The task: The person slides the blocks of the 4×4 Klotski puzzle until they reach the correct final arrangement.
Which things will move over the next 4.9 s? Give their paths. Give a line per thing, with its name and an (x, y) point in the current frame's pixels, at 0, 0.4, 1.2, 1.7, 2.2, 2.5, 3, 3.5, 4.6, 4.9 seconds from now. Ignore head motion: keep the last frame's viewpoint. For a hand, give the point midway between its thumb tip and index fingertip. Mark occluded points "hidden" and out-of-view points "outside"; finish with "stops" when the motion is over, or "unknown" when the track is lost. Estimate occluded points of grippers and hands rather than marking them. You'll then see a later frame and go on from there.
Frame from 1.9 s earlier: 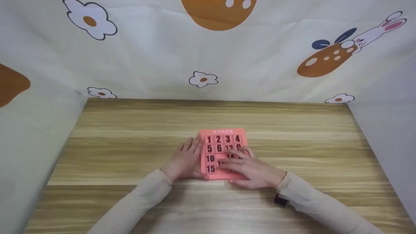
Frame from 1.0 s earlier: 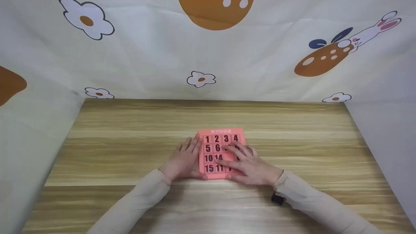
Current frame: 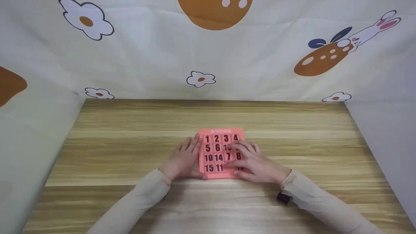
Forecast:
pink number 11 tile: (220, 168) (230, 167) stops
pink number 14 tile: (218, 157) (218, 157) (219, 158) (219, 167) stops
pink number 10 tile: (208, 158) (208, 158) (208, 158) (208, 158) (208, 158) (209, 158) (219, 157) stops
pink number 6 tile: (218, 148) (218, 148) (218, 148) (218, 148) (218, 148) (218, 148) (218, 148) (217, 148) (208, 148) (208, 148)
pink number 13 tile: (228, 148) (228, 148) (228, 148) (228, 148) (228, 148) (228, 148) (228, 148) hidden (218, 148) (217, 148)
right hand: (227, 172) (230, 172) (221, 165) (222, 173) (217, 160) (211, 166) (209, 157) (217, 156) (221, 156) (229, 162)

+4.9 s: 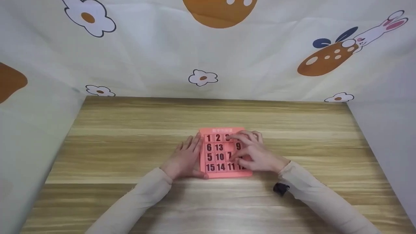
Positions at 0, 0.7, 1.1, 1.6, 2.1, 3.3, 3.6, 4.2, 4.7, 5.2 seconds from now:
pink number 7 tile: (229, 156) (235, 147) stops
pink number 10 tile: (220, 157) (230, 157) (230, 157) (230, 157) (230, 157) (230, 157) (230, 157) (230, 157) (224, 157) (220, 157)
pink number 6 tile: (209, 148) (209, 148) (209, 148) (209, 148) (211, 147) (219, 147) stops
pink number 13 tile: (219, 148) (219, 148) (219, 154) (220, 157) (220, 157) (220, 157) (220, 157) (210, 157) stops
right hand: (230, 162) (231, 160) (222, 160) (229, 157) (212, 157) (226, 150) (231, 153) (217, 165) (227, 164) (225, 158)

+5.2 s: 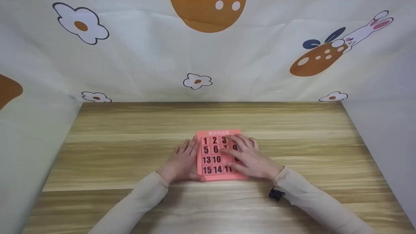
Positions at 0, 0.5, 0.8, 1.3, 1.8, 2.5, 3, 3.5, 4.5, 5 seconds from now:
pink number 10 tile: (216, 159) (226, 159) (227, 159) (227, 159) (227, 159) (227, 159) (237, 158) stops
pink number 6 tile: (216, 150) (216, 150) (216, 149) (216, 159) (216, 159) (216, 159) (216, 159) (216, 159) (216, 155) (215, 149)
pink number 9 tile: (235, 148) (235, 148) (235, 148) (235, 148) (235, 148) (225, 149) (225, 149) (226, 159) (224, 160) (222, 162)
pink number 8 tile: (237, 159) (237, 159) (237, 159) (237, 159) (237, 159) (235, 148) stops
right hand: (221, 160) (226, 163) (216, 159) (225, 157) (234, 153) (235, 157) (237, 159) (228, 165) (218, 164) (219, 163)

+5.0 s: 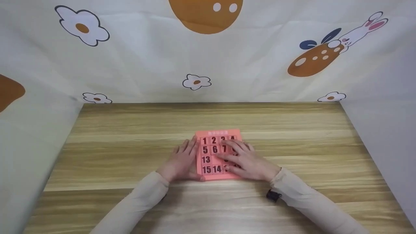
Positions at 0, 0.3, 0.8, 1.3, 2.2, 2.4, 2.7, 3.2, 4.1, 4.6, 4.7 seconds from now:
pink number 10 tile: (236, 158) (236, 158) (236, 158) (236, 158) (236, 158) (236, 158) (235, 157) (226, 158) stops
right hand: (218, 163) (223, 162) (231, 160) (236, 160) (237, 159) (239, 161) (238, 161) (231, 170) (231, 175) stops

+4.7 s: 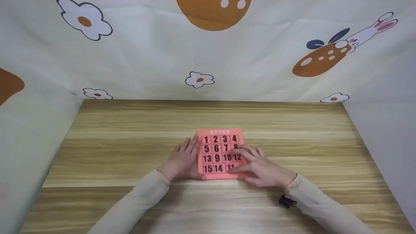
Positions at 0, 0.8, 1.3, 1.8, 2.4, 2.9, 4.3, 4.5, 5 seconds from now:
pink number 11 tile: (231, 168) (234, 167) hidden hidden hidden hidden (239, 167) (239, 167) (238, 157)
pink number 14 tile: (218, 168) (218, 168) (221, 168) (225, 168) (229, 168) stops
pink number 9 tile: (217, 158) (217, 158) (217, 158) (217, 158) (217, 158) (216, 157) (207, 158) stops
pink number 12 tile: (237, 157) (237, 157) hidden hidden hidden hidden (237, 157) (229, 158) (227, 157)
pink number 15 tile: (208, 169) (208, 169) (208, 169) (208, 169) (218, 168) stops
right hand: (231, 176) (232, 176) (222, 177) (211, 176) (213, 170) (215, 170) (241, 162) (238, 166) (238, 170)

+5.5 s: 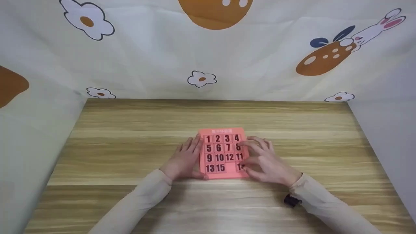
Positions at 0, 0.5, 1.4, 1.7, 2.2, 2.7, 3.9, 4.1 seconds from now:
pink number 11 tile: (240, 157) (240, 157) (230, 157) stops
pink number 14 tile: (241, 167) (241, 167) (241, 167) (241, 167) (241, 167) (241, 167) (240, 157) (240, 157)
pink number 12 tile: (229, 157) (230, 157) (231, 167) stops
right hand: (239, 170) (231, 168) (237, 167) (242, 172) (244, 173) (243, 174) (232, 176) (231, 177)

